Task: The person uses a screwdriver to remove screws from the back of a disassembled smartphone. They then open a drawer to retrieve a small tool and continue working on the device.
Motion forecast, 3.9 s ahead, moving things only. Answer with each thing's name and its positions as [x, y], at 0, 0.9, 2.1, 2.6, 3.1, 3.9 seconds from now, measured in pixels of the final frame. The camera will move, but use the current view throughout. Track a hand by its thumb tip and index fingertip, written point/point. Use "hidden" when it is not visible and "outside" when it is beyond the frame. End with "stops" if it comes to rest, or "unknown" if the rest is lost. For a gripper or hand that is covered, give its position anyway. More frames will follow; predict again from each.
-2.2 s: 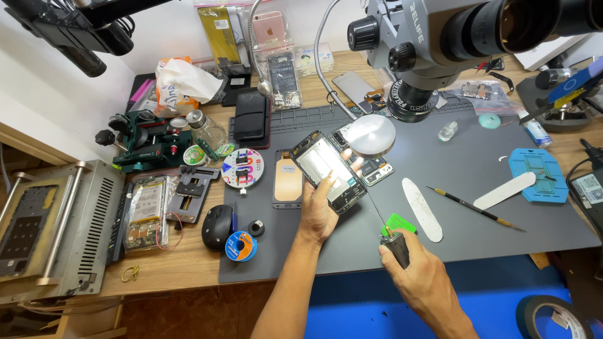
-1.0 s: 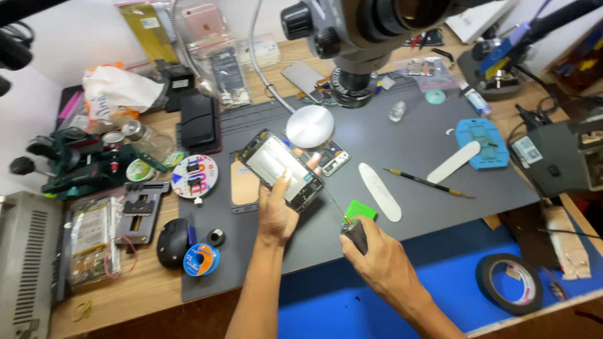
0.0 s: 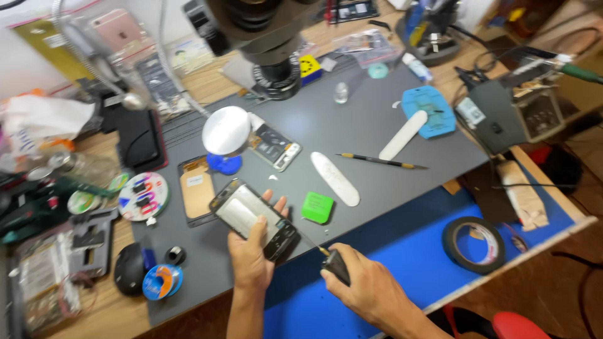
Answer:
black smartphone body with exposed silver plate: [254, 220] [260, 222] [259, 221] [258, 221] [257, 221] [247, 236]
black electric screwdriver with long thin shaft: [334, 263] [335, 260] [332, 257] [333, 256] [331, 256] [355, 208]
left hand: [266, 216]/[259, 197] [269, 218]/[264, 196] [267, 218]/[274, 198] [267, 218]/[271, 199] [264, 217]/[264, 196] [241, 243]/[252, 215]
right hand: [326, 274]/[332, 250] [324, 270]/[337, 253] [321, 267]/[334, 250] [322, 266]/[334, 248] [320, 266]/[333, 247] [350, 225]/[347, 195]

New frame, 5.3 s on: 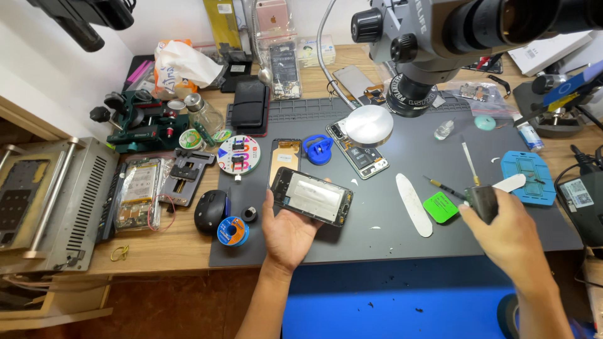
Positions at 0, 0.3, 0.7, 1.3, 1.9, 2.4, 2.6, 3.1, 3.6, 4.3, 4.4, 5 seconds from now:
black smartphone body with exposed silver plate: [312, 197] [315, 199] [315, 201] [309, 206] stops
black electric screwdriver with long thin shaft: [481, 198] [419, 235] [403, 251] [399, 252] [401, 251] [398, 249] [395, 249] [395, 249] [390, 249] [385, 249] [384, 249] [380, 247]
left hand: [268, 189]/[306, 172] [270, 190]/[306, 175] [271, 191]/[306, 179] [267, 193]/[299, 182] stops
right hand: [460, 210]/[474, 204] [415, 254]/[418, 218] [404, 267]/[402, 241] [402, 267]/[398, 241] [400, 265]/[399, 243] [397, 263]/[401, 245] [394, 264]/[399, 246] [394, 264]/[397, 244] [389, 263]/[391, 242] [383, 263]/[384, 238] [382, 263]/[382, 237] [379, 262]/[378, 233]

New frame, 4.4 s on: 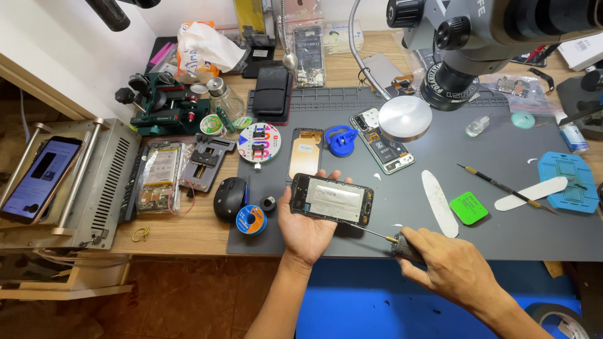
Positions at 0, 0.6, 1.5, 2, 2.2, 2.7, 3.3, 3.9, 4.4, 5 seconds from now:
black electric screwdriver with long thin shaft: [405, 247] [401, 244] [389, 242] [387, 242] [383, 242] [377, 242] [369, 242] [356, 240] stops
right hand: [402, 260]/[404, 234] [398, 260]/[400, 230] [389, 257]/[393, 236] [385, 256]/[389, 235] [381, 255]/[386, 236] [375, 255]/[379, 231] [367, 254]/[372, 230] [355, 254]/[362, 233] stops

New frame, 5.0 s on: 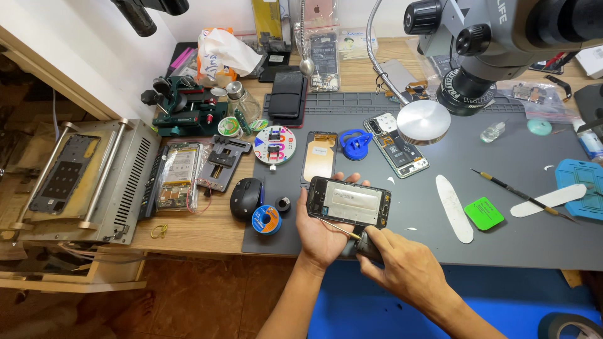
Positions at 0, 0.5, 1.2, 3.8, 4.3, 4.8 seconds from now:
black smartphone body with exposed silver plate: [349, 202] [348, 202] [350, 203] [401, 221] stops
black electric screwdriver with long thin shaft: [366, 243] [366, 243] [365, 244] [498, 305] [536, 309] outside
left hand: [305, 187]/[341, 177] [305, 187]/[340, 177] [306, 187]/[341, 178] [447, 320]/[428, 332] unknown
right hand: [363, 258]/[371, 236] [364, 258]/[372, 238] [364, 258]/[373, 241] [473, 281]/[500, 281] [501, 272]/[542, 283] [568, 247]/outside

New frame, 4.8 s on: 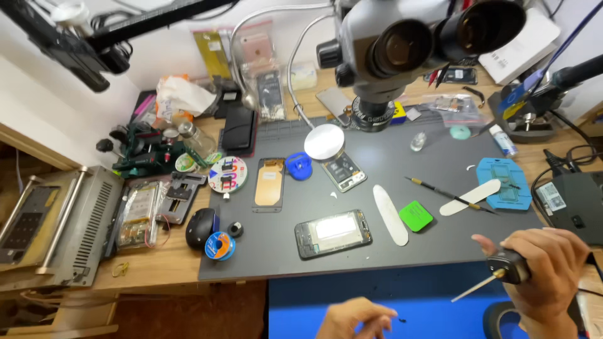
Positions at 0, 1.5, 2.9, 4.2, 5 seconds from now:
black smartphone body with exposed silver plate: [333, 234] [329, 238] [325, 239] [324, 249] [322, 251]
black electric screwdriver with long thin shaft: [507, 268] [366, 260] [344, 239] [346, 220] [349, 220]
left hand: [381, 311]/[391, 308] [309, 268]/[287, 218] [309, 267]/[278, 214] [298, 264]/[274, 214] [292, 261]/[276, 213]
right hand: [476, 240]/[511, 248] [368, 277]/[367, 251] [351, 257]/[354, 236] [354, 236]/[348, 212] [358, 233]/[355, 212]

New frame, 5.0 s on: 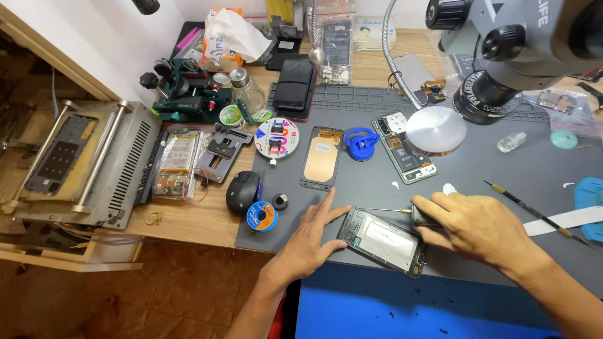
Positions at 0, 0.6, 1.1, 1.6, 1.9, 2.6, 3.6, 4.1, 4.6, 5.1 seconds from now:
black electric screwdriver with long thin shaft: [420, 214] [416, 212] [418, 210] [417, 209] [417, 206] [419, 211] [396, 217] stops
left hand: [344, 244]/[334, 188] [345, 244]/[335, 190] [345, 244]/[335, 190] [344, 244]/[336, 190] [344, 243]/[337, 191] [345, 245]/[341, 195] [225, 251]/[217, 260] [228, 245]/[218, 234] [227, 252]/[216, 244] [214, 295]/[212, 286]
right hand: [421, 227]/[424, 205] [417, 226]/[416, 201] [418, 224]/[416, 199] [416, 221]/[415, 197] [416, 217]/[416, 196] [417, 226]/[422, 200] [227, 300]/[229, 282] [227, 300]/[229, 279] [212, 301]/[215, 281] [227, 298]/[226, 277]

